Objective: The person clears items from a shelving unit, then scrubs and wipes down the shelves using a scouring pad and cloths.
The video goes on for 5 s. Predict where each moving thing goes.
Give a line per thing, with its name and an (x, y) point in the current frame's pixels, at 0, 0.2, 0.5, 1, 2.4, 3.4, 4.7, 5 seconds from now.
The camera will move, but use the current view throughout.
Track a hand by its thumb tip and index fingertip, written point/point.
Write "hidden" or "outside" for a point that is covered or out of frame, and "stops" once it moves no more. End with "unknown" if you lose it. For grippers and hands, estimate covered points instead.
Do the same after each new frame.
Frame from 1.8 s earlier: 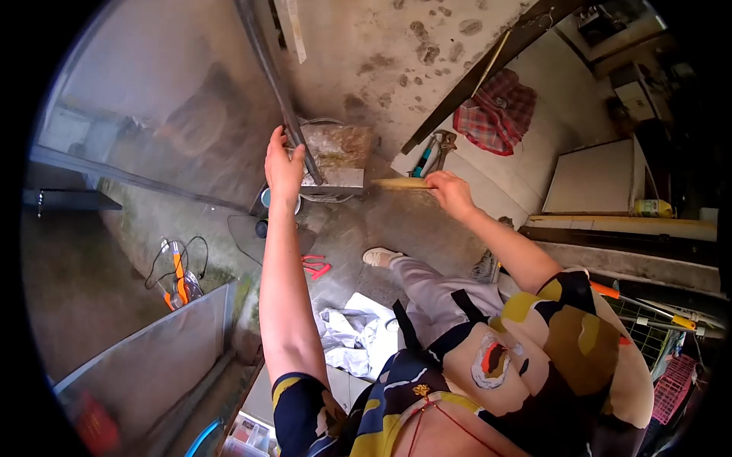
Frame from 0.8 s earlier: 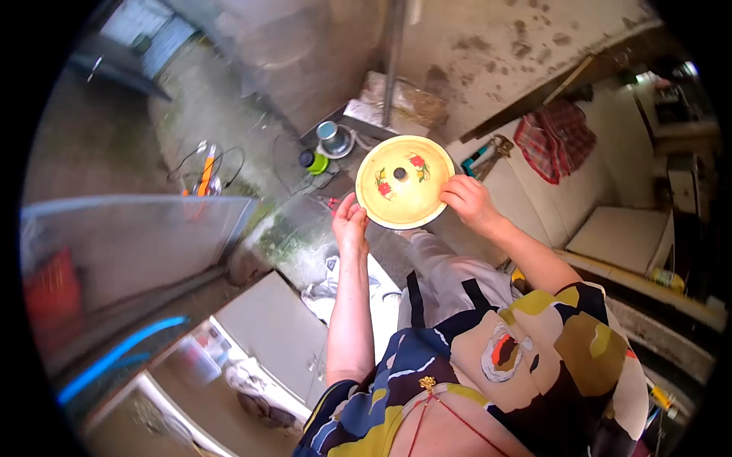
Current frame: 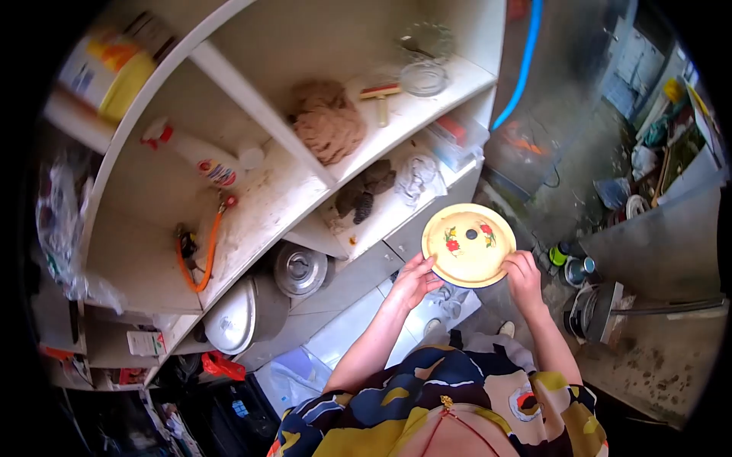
yellow enamel lid with flowers: (469, 244) (409, 244) (376, 254) (383, 240) (351, 224) stops
orange hose with metal torch head: (210, 254) (210, 254) (210, 254) (210, 254) (210, 254) (184, 253) (302, 306) (302, 294)
left hand: (432, 258)/(439, 252) (387, 265)/(390, 254) (362, 281)/(363, 273) (379, 281)/(376, 275) (351, 269)/(345, 268) (182, 263)/(177, 262) (260, 313)/(248, 307) (271, 310)/(264, 308)
right hand: (509, 273)/(507, 266) (472, 251)/(464, 245) (453, 224)/(444, 221) (403, 192)/(396, 190) (372, 180)/(368, 167) (396, 247)/(384, 239) (308, 287)/(294, 281) (323, 281)/(310, 276)

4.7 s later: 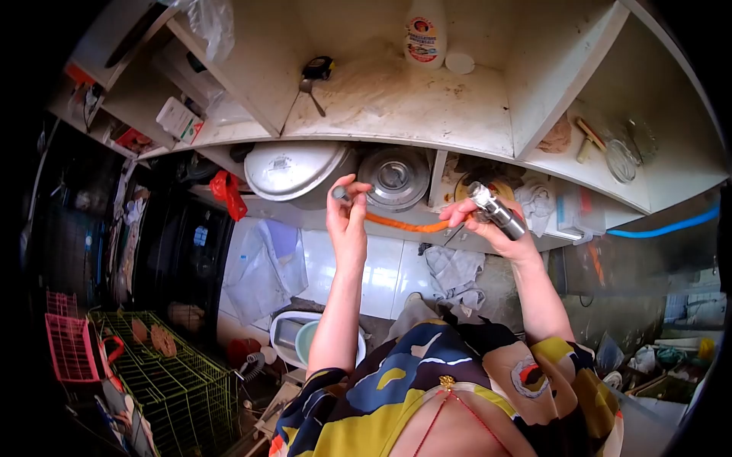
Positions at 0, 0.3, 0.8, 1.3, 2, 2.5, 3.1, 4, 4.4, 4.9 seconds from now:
orange hose with metal torch head: (417, 227) (428, 218) (445, 242) (446, 239) (470, 288) (452, 273) (472, 258) (501, 263) (491, 252) (494, 253)
blue and black tape measure: (318, 69) (318, 69) (318, 69) (318, 69) (318, 69) (318, 69) (318, 69) (318, 69) (318, 69) (368, 81)
clear plastic bag: (368, 71) (368, 71) (368, 71) (368, 71) (368, 71) (368, 71) (368, 71) (378, 70) (382, 82) (396, 92)
left hand: (361, 194)/(349, 177) (380, 203)/(376, 195) (430, 232)/(427, 221) (418, 224)/(415, 214) (406, 215)/(409, 203) (374, 215)/(375, 209) (380, 191)/(383, 179) (387, 84)/(378, 72) (385, 103)/(382, 92) (367, 82)/(355, 61)
right hand: (467, 227)/(458, 209) (477, 234)/(470, 218) (471, 231)/(458, 207) (473, 212)/(457, 201) (427, 208)/(424, 204) (428, 205)/(418, 187) (468, 253)/(455, 211) (493, 254)/(483, 238) (482, 240)/(470, 225) (483, 242)/(472, 228)

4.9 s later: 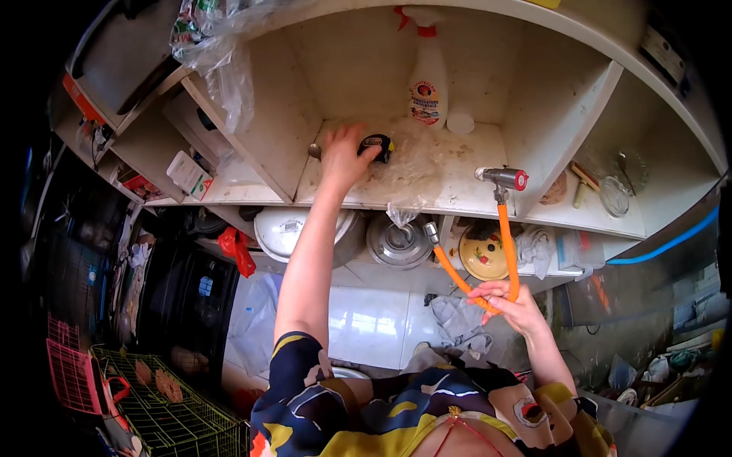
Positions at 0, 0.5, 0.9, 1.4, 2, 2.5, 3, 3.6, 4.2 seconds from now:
orange hose with metal torch head: (501, 306) (498, 324) (475, 311) (445, 384) outside outside outside hidden hidden
blue and black tape measure: (375, 147) (326, 133) (349, 269) (417, 436) outside outside hidden hidden hidden
left hand: (376, 150)/(364, 129) (312, 130)/(330, 119) (352, 248)/(348, 212) (423, 393)/(377, 372) outside outside unknown
right hand: (491, 298)/(480, 286) (490, 315)/(482, 304) (462, 306)/(449, 297) (427, 385)/(408, 370) outside outside outside unknown

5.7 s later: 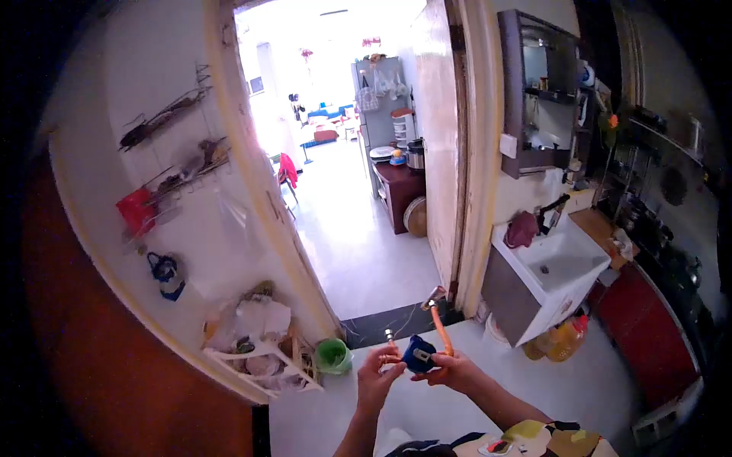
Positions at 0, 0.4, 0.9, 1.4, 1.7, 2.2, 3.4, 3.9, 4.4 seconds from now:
orange hose with metal torch head: (447, 348) (413, 259) (404, 208) (374, 178) (366, 164) (367, 150) (365, 135) (371, 134) (372, 130)
blue and black tape measure: (419, 354) (392, 259) (391, 198) (366, 171) (360, 157) (362, 142) (362, 126) (365, 100) (374, 82)
left hand: (398, 360)/(394, 350) (374, 264)/(373, 265) (370, 201)/(371, 199) (350, 172)/(350, 170) (346, 156)/(345, 156) (346, 139)/(346, 139) (354, 121)/(354, 120) (369, 88)/(369, 88) (373, 69)/(373, 68)
right hand: (436, 355)/(421, 358) (405, 261)/(397, 267) (400, 200)/(394, 207) (373, 172)/(368, 177) (366, 158)/(362, 163) (367, 144)/(363, 148) (367, 130)/(368, 134) (375, 131)/(372, 133) (376, 128)/(374, 128)

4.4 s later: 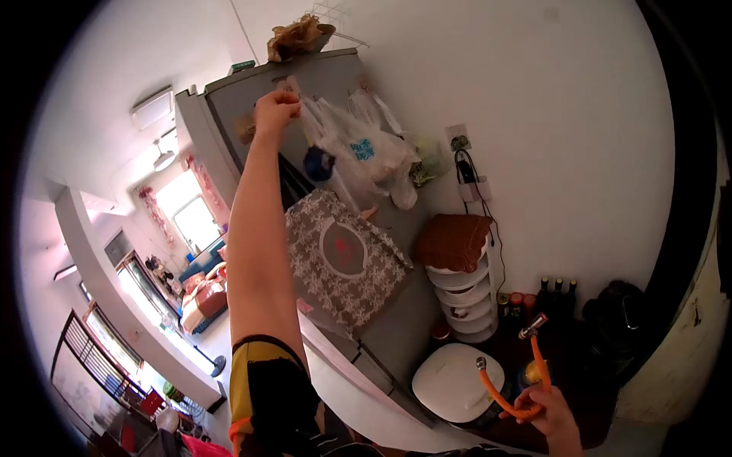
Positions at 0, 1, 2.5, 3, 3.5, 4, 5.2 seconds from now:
orange hose with metal torch head: (533, 411) (549, 432) hidden hidden hidden hidden hidden
blue and black tape measure: (319, 163) (306, 172) hidden hidden hidden hidden hidden
left hand: (298, 103)/(296, 99) (290, 99)/(282, 89) unknown
right hand: (536, 389)/(527, 399) (563, 409)/(553, 414) unknown

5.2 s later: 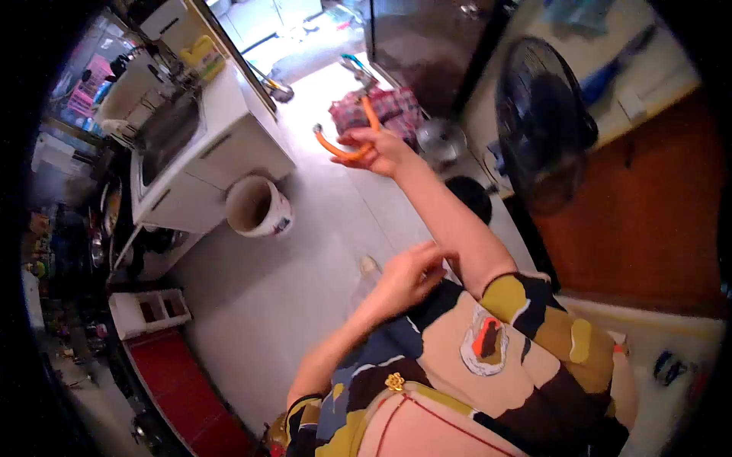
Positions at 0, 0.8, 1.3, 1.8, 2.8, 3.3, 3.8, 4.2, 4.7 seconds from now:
orange hose with metal torch head: (359, 152) (326, 46) (313, 13) outside outside outside outside outside outside
left hand: (438, 270)/(452, 251) (357, 48)/(363, 42) (293, 12)/(297, 10) (272, 5)/(274, 5) outside outside outside outside outside
right hand: (354, 131)/(347, 134) (322, 38)/(320, 42) (311, 11)/(308, 10) (306, 0)/outside outside outside outside outside outside

